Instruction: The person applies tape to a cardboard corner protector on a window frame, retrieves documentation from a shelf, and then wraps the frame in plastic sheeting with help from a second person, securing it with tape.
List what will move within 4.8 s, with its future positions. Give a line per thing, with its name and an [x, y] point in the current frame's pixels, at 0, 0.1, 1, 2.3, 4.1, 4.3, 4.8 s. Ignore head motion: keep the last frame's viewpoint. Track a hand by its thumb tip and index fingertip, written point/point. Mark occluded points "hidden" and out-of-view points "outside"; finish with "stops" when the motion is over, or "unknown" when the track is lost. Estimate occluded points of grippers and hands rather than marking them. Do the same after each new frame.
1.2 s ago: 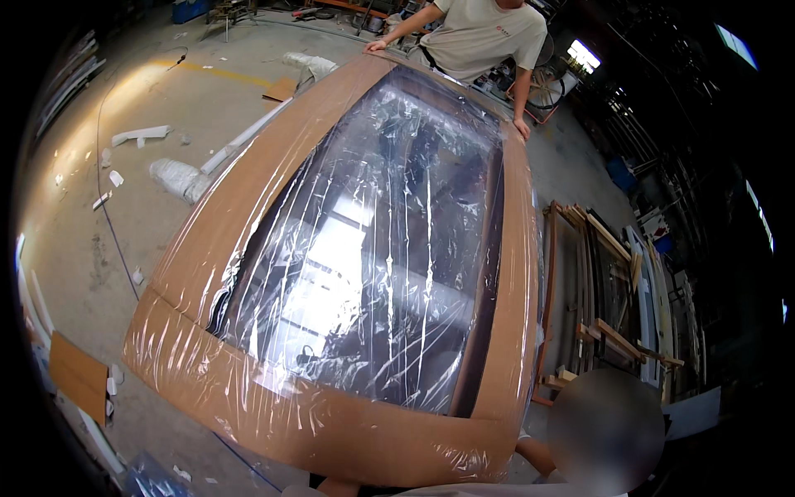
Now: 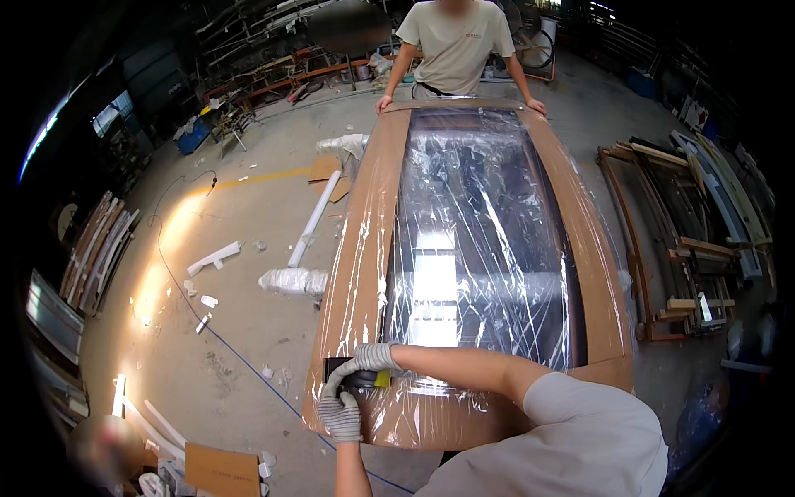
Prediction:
black and yellow tape dispenser: [356, 374] [358, 370] [616, 381] [595, 469] [543, 460] [561, 457] [592, 449]
left hand: [344, 391]/[340, 375] [343, 388]/[342, 373] [623, 398]/[618, 384] [543, 433]/[549, 425] [526, 444]/[533, 431] [525, 438]/[537, 434] [505, 416]/[522, 408]
right hand: [339, 373]/[346, 374] [345, 373]/[342, 378] [620, 386]/[620, 386] [606, 467]/[591, 469] [543, 467]/[539, 467] [541, 428]/[538, 427] [592, 446]/[596, 451]

